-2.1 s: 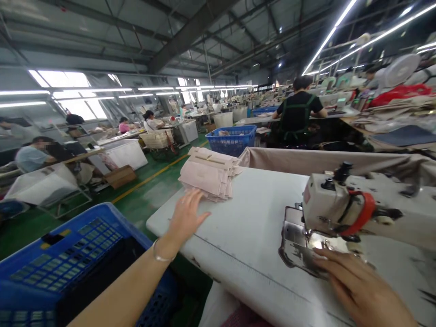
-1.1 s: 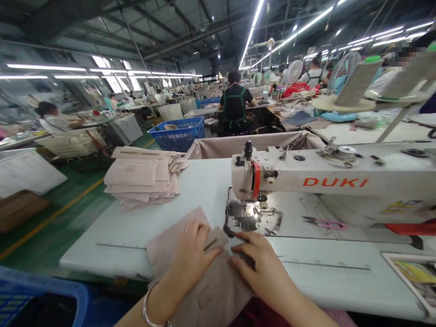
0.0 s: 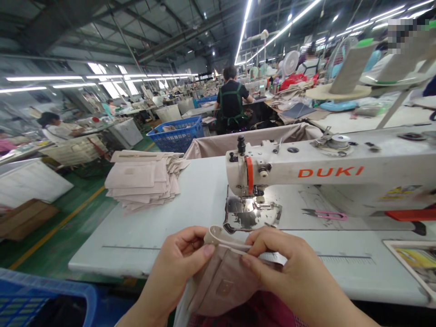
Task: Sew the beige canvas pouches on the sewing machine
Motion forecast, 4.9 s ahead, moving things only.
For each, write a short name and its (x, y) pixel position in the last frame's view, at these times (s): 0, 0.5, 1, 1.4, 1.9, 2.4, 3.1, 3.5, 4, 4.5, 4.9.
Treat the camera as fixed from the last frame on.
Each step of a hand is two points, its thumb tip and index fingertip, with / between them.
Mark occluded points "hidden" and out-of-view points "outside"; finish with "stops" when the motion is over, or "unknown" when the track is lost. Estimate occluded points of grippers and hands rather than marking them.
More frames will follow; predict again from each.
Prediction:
beige canvas pouch: (221, 280) (197, 291) (215, 214) (216, 218) stops
right hand: (249, 256)/(253, 267) (244, 279)/(222, 279) (245, 222)/(240, 221) (249, 227)/(242, 224) (251, 231)/(243, 226) (250, 230)/(243, 225) (250, 230)/(243, 227) (251, 229)/(246, 227) (276, 229)/(254, 218) (254, 235)/(253, 231) (253, 243)/(256, 248)

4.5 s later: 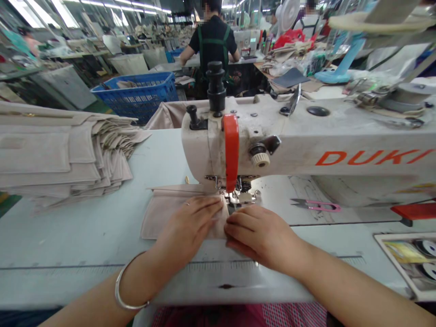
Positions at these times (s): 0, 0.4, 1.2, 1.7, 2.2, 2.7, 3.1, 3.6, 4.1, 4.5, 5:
beige canvas pouch: (184, 213) (183, 213) (186, 202) (185, 203) (185, 203) (185, 190) (185, 178) (184, 177) (177, 190) (189, 255) (195, 243)
left hand: (213, 218)/(226, 206) (216, 230)/(232, 216) (217, 231)/(227, 224) (219, 231)/(229, 226) (216, 233)/(227, 228) (215, 213)/(226, 211) (214, 195)/(221, 195) (213, 194)/(222, 192) (209, 198)/(218, 196) (211, 207)/(214, 212) (199, 223)/(191, 196)
right hand: (230, 238)/(229, 232) (229, 248)/(232, 253) (233, 244)/(229, 247) (234, 239)/(228, 236) (236, 240)/(224, 233) (234, 227)/(222, 215) (232, 220)/(224, 207) (232, 219)/(225, 208) (233, 219)/(225, 209) (233, 227)/(221, 211) (235, 226)/(222, 216)

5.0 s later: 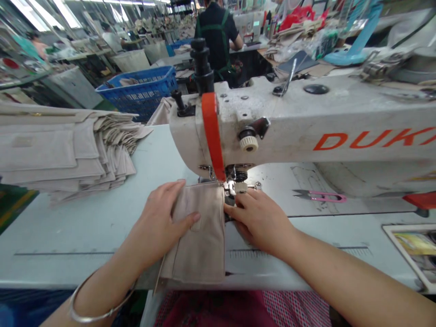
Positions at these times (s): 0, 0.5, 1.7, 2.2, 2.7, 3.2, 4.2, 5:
beige canvas pouch: (196, 233) (194, 234) (199, 235) (201, 234) (202, 233) (200, 234) (197, 207) (192, 179)
left hand: (199, 214)/(191, 188) (180, 239)/(186, 239) (204, 276)/(218, 266) (220, 285)/(231, 278) (223, 288)/(232, 281) (227, 284)/(231, 286) (210, 253)/(225, 249) (211, 205)/(222, 203)
right hand: (235, 217)/(222, 208) (226, 230)/(219, 223) (239, 292)/(226, 282) (247, 300)/(236, 293) (248, 301)/(237, 294) (243, 296)/(232, 288) (228, 257)/(218, 251) (229, 216)/(220, 208)

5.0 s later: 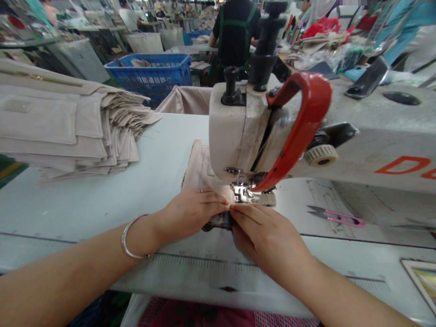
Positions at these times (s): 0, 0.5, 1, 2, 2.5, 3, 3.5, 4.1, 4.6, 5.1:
beige canvas pouch: (203, 177) (201, 162) (198, 159) (190, 222) (191, 196) (190, 177) (191, 187) (192, 178) (191, 176) (183, 177)
left hand: (220, 210)/(232, 208) (223, 189)/(231, 189) (222, 187)/(230, 189) (228, 255)/(238, 238) (226, 222)/(234, 211) (218, 206)/(229, 198) (230, 211)/(234, 209) (231, 196)/(232, 196) (231, 194)/(232, 195) (228, 194)/(230, 195)
right hand: (238, 224)/(229, 214) (238, 220)/(229, 208) (237, 218)/(227, 210) (244, 229)/(229, 221) (247, 219)/(232, 205) (255, 206)/(250, 201) (241, 213)/(235, 213) (243, 204)/(234, 200) (244, 204)/(235, 199) (240, 202)/(233, 202)

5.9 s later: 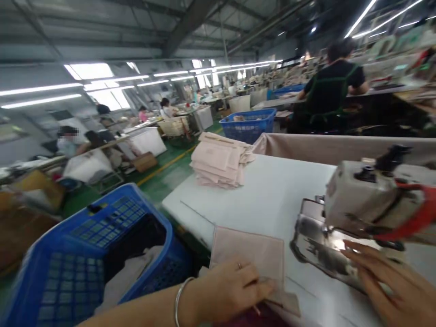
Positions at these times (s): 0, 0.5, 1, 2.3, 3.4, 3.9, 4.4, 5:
beige canvas pouch: (219, 151) (219, 151) (222, 150) (282, 276) (304, 244) (301, 242) (313, 309) outside
left hand: (255, 298)/(270, 280) (196, 201)/(199, 188) (211, 146)/(213, 147) (296, 250)/(300, 242) unknown

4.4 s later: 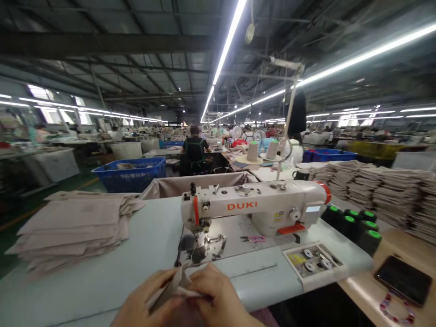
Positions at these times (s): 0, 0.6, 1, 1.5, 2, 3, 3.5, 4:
beige canvas pouch: (181, 295) (178, 322) (176, 316) (156, 308) (165, 249) (171, 253) (171, 251) (174, 251)
left hand: (178, 298)/(181, 277) (180, 293)/(181, 277) (174, 287)/(178, 275) (170, 278)/(172, 282) (193, 232)/(194, 232) (194, 248)/(200, 243) (195, 258)/(200, 244) (194, 259)/(200, 251)
right hand: (192, 300)/(182, 299) (195, 291)/(196, 300) (192, 289)/(198, 293) (188, 297)/(172, 296) (196, 258)/(191, 259) (200, 265)/(193, 260) (202, 267)/(193, 261) (210, 244)/(214, 244)

